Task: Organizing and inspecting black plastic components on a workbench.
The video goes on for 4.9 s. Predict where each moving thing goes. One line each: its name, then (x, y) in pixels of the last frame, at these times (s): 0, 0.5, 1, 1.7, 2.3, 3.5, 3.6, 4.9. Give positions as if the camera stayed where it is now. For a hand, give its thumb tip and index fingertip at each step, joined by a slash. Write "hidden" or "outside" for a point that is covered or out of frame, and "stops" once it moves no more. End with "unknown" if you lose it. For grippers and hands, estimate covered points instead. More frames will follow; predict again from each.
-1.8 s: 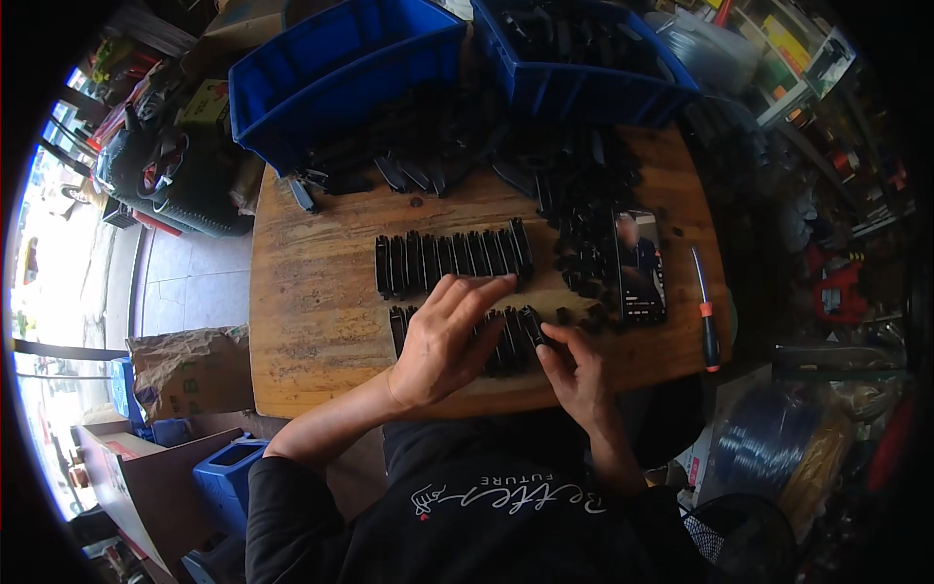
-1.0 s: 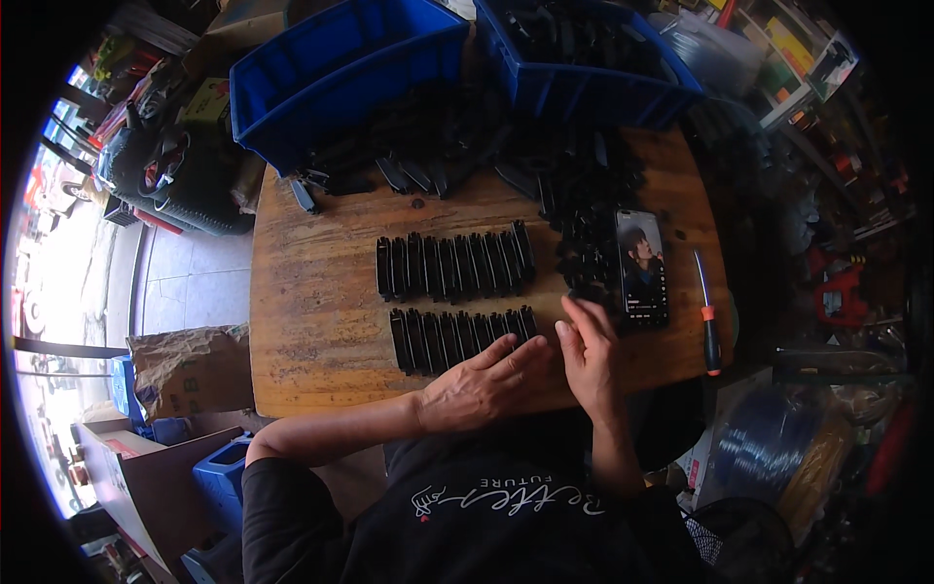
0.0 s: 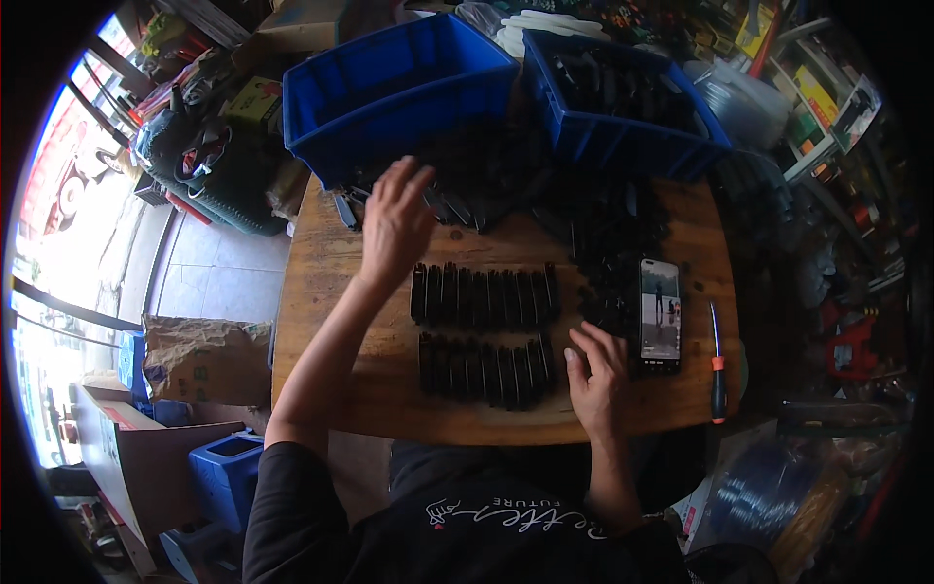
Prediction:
long black plastic component: hidden hidden hidden hidden (375, 249) (483, 402) (483, 400) (462, 426)
long black plastic component: hidden hidden hidden hidden hidden (540, 344) (536, 338) (550, 395)
bunch of black plastic components: hidden hidden hidden (399, 230) (412, 212) stops
left hand: (430, 207)/(425, 166) (400, 207)/(382, 173) (393, 257)/(378, 215) (382, 274)/(385, 225) (384, 265)/(382, 231) (511, 372)/(529, 350) (510, 365)/(528, 346) (522, 395)/(542, 388)
right hand: (571, 352)/(574, 332) (565, 352)/(568, 333) (566, 352)/(568, 337) (568, 353)/(570, 338) (567, 352)/(568, 337) (547, 400)/(553, 374) (550, 396)/(553, 374) (564, 399)/(577, 359)

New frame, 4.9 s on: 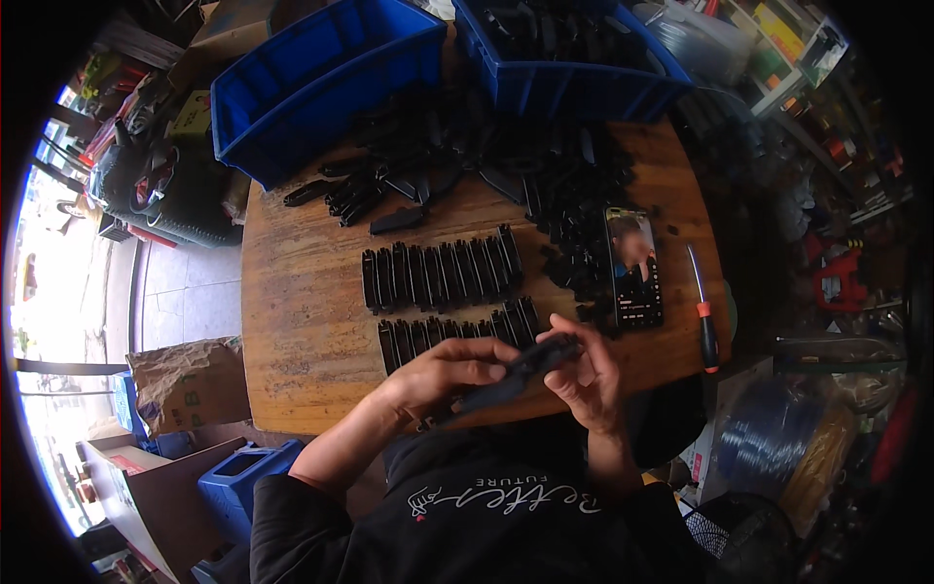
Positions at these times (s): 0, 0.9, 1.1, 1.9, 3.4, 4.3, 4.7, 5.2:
long black plastic component: (438, 413) (444, 408) (447, 405) (460, 321) hidden hidden (361, 370) (346, 355)
long black plastic component: (522, 371) (547, 315) stops
left hand: (495, 372)/(517, 361) (495, 363)/(520, 361) (493, 362)/(519, 358) (433, 309)/(459, 273) (495, 446)/(515, 425) (513, 460)/(525, 441) (368, 387)/(354, 361) (344, 371)/(327, 355)
right hand: (541, 371)/(550, 326) (555, 331)/(551, 311) (555, 335)/(551, 318) (492, 382)/(503, 348) (525, 254)/(536, 246) (531, 257)/(534, 249) (541, 256)/(542, 247) (542, 256)/(543, 248)

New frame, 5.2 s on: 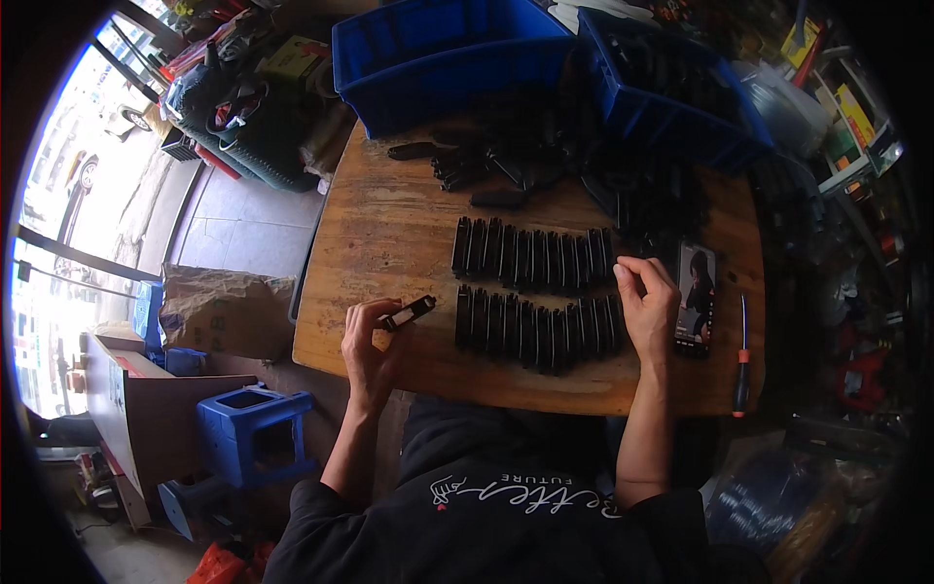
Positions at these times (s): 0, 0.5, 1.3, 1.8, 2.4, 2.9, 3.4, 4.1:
long black plastic component: (410, 312) (412, 297) (410, 286) (402, 283) (442, 314) stops
long black plastic component: (498, 199) (498, 199) (498, 199) (498, 199) (498, 199) (503, 198) (421, 205) (444, 247)
left hand: (404, 327)/(393, 306) (384, 296)/(397, 270) (396, 297)/(398, 282) (397, 294)/(392, 272) (431, 312)/(426, 310) (480, 204)/(502, 187) (417, 203)/(426, 192) (434, 233)/(443, 218)

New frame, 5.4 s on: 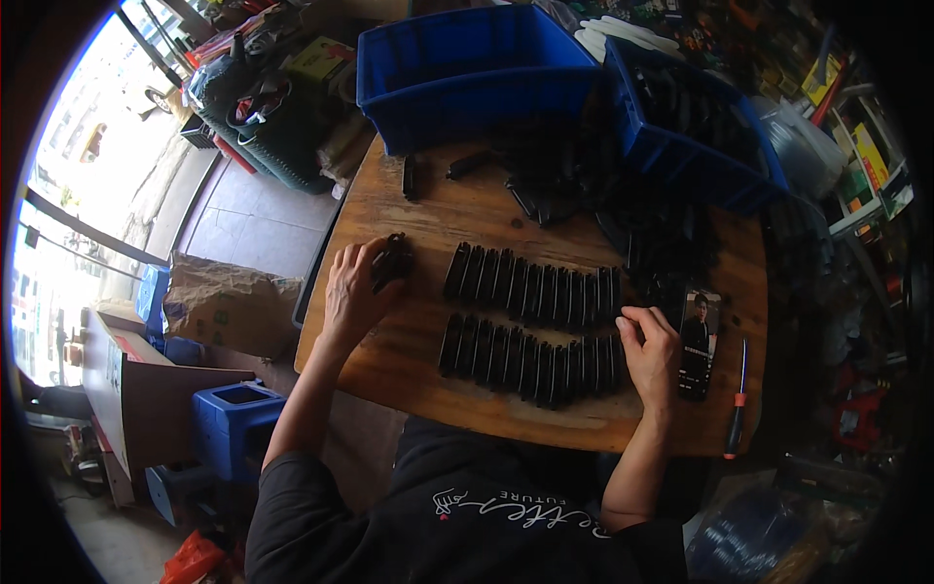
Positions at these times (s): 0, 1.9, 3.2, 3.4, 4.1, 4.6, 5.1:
bunch of black plastic components: (391, 261) (405, 284) (425, 270) stops
long black plastic component: hidden (373, 240) (373, 240) (380, 237) (376, 245) (382, 271) (390, 318)
left hand: (395, 283)/(383, 238) (380, 292)/(402, 267) (400, 270)/(416, 247) (371, 251)/(372, 219) (369, 262)/(368, 238) (366, 284)/(390, 260) (392, 329)/(391, 301)

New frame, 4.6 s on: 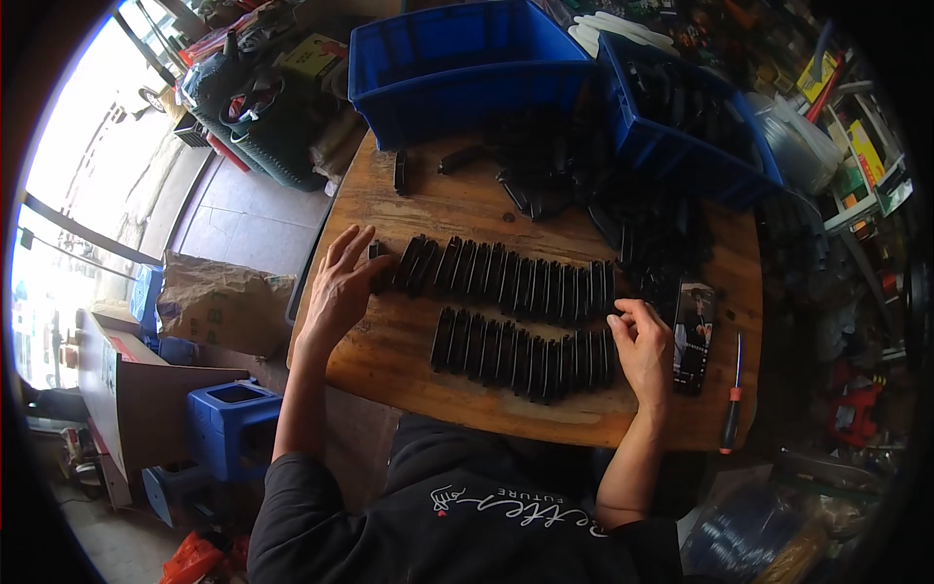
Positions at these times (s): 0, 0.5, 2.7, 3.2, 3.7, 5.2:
long black plastic component: (376, 266) (384, 313) (424, 326) stops
left hand: (360, 279)/(384, 254) (386, 325)/(385, 296) (534, 462)/(544, 461) (539, 467)/(560, 461) (541, 462)/(556, 460) (573, 432)/(607, 398)
right hand: (614, 320)/(622, 306) (615, 319)/(623, 306) (618, 309)/(621, 302) (634, 320)/(638, 316) (627, 329)/(627, 316) (626, 315)/(627, 306)

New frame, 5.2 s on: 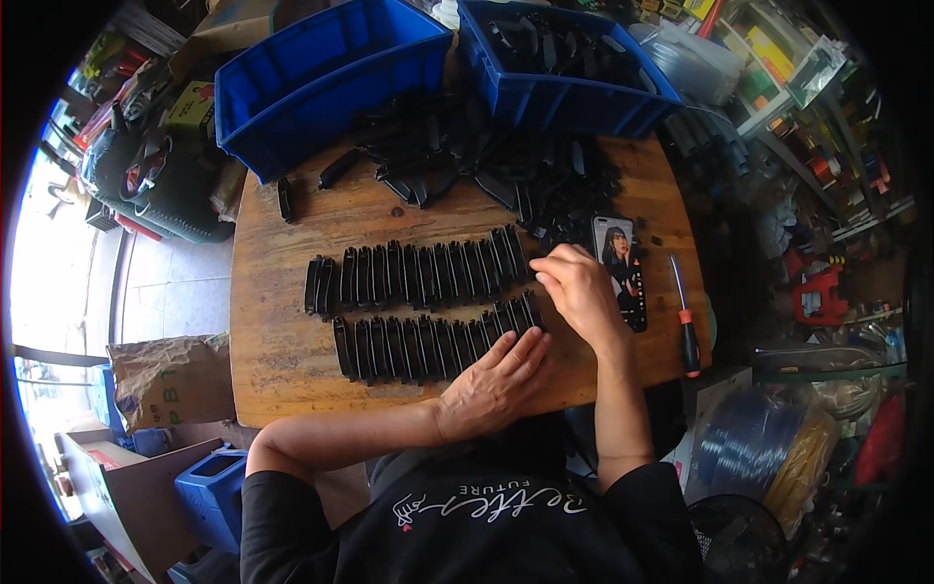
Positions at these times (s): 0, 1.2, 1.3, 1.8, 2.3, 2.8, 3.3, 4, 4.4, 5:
small black plastic cap: (534, 272) (518, 309) (519, 309) hidden hidden hidden hidden hidden hidden hidden
small black plastic cap: hidden hidden hidden hidden (543, 264) (513, 292) (524, 294) (504, 307) stops
right hand: (542, 272)/(541, 263) (523, 311)/(526, 308) (527, 311)/(526, 309) (539, 282)/(537, 271) (546, 269)/(541, 264) (521, 299)/(518, 288) (531, 297)/(527, 289) (514, 309)/(515, 293) (515, 319)/(508, 304) (509, 314)/(503, 305)

